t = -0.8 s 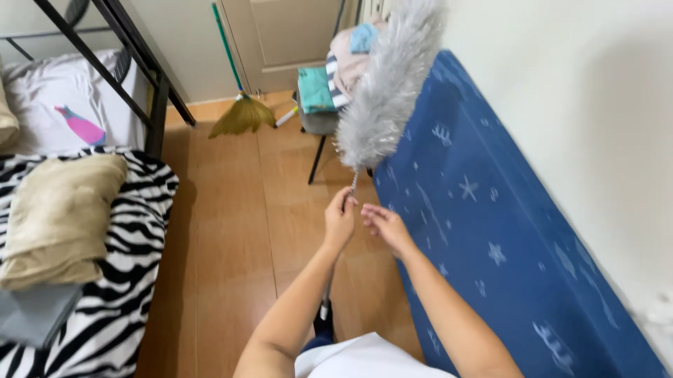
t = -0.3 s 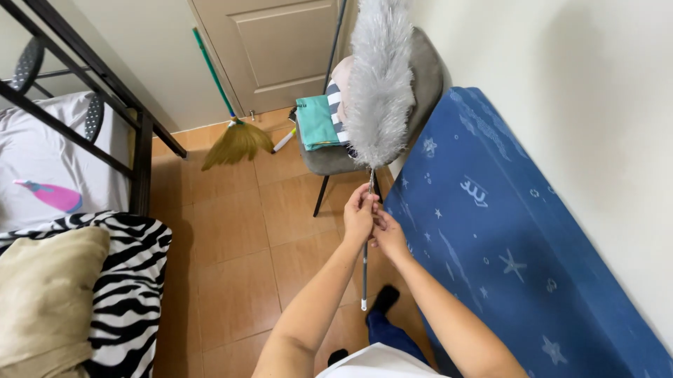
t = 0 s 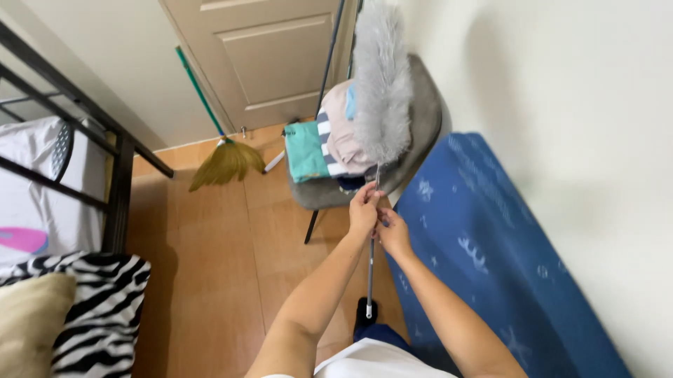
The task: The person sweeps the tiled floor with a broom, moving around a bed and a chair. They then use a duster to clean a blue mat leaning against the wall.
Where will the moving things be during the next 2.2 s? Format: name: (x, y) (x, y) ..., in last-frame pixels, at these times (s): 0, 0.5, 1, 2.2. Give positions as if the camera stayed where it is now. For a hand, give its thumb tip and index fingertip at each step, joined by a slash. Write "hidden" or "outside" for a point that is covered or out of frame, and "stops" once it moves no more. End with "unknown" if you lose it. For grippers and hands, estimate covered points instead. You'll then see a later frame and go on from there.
gray fluffy duster: (381, 131) (389, 90) (409, 100) (389, 72)
left hand: (377, 194)/(378, 183) (394, 144)/(393, 137) (410, 159)/(411, 154) (293, 117)/(292, 116)
right hand: (373, 221)/(373, 211) (392, 162)/(396, 158) (409, 157)/(411, 153) (309, 125)/(308, 119)

